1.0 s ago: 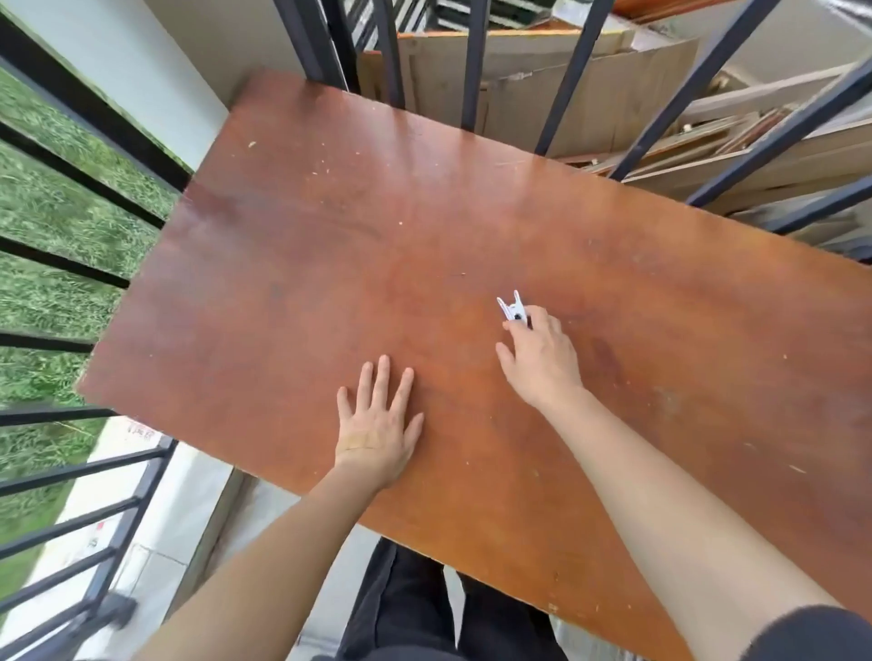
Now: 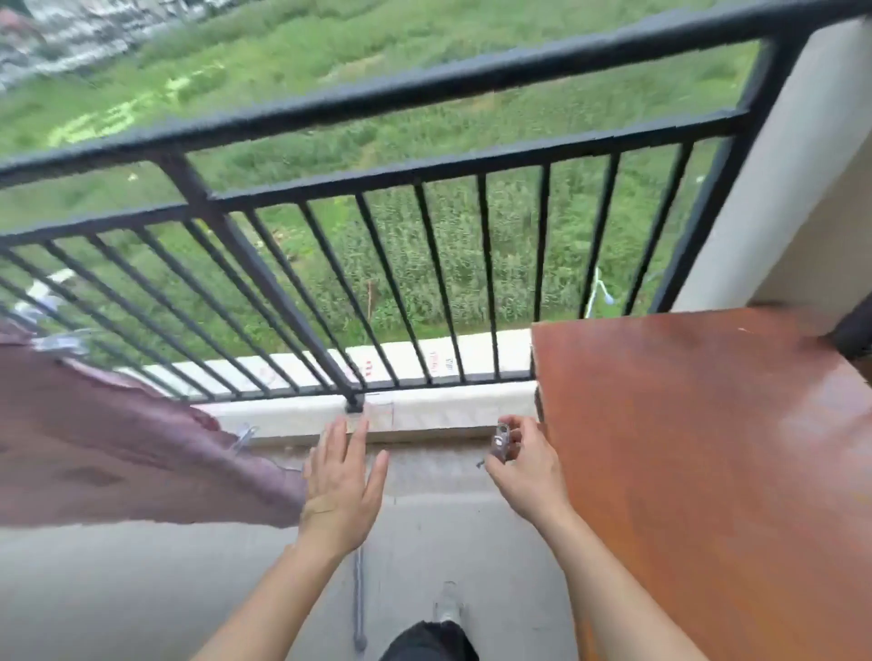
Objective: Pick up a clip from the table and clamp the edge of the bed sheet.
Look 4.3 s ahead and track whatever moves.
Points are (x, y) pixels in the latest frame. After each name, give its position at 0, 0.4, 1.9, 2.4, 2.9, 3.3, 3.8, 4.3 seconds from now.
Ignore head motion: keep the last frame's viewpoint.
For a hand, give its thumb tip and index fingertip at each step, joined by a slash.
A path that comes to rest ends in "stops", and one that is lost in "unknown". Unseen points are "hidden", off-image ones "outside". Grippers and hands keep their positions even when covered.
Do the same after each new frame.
light gray plastic clip: (501, 443) (172, 515) outside outside outside outside outside outside
left hand: (382, 455)/(364, 421) outside outside outside outside outside outside outside
right hand: (490, 463)/(496, 429) (155, 549)/(163, 510) outside outside outside outside outside outside

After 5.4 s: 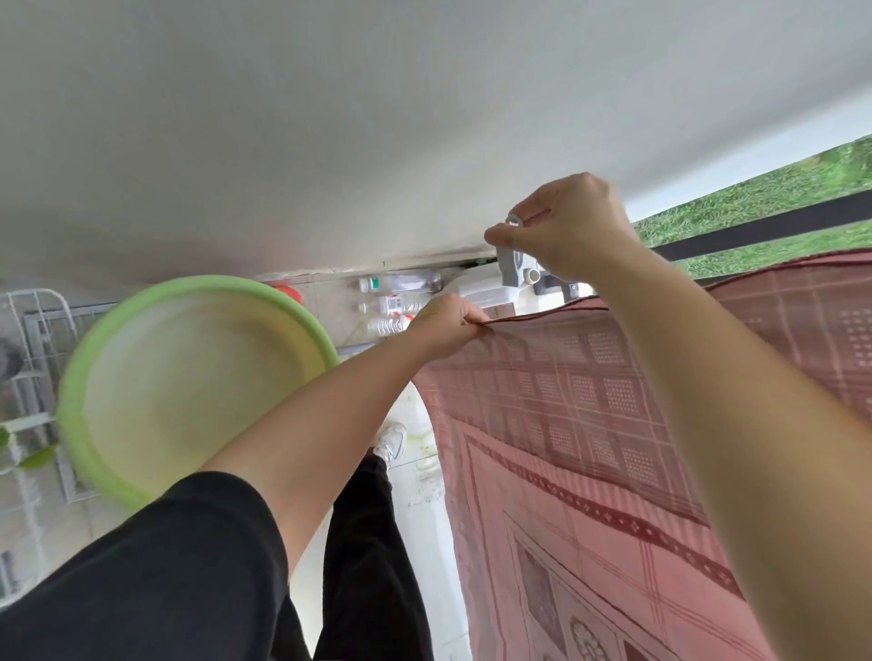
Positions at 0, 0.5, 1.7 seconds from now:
light gray plastic clip: (511, 255) (499, 320) (612, 504)
left hand: (493, 333)/(494, 332) (478, 325)/(482, 322) (401, 182)/(396, 121)
right hand: (490, 227)/(512, 224) (476, 300)/(489, 286) (733, 457)/(841, 350)

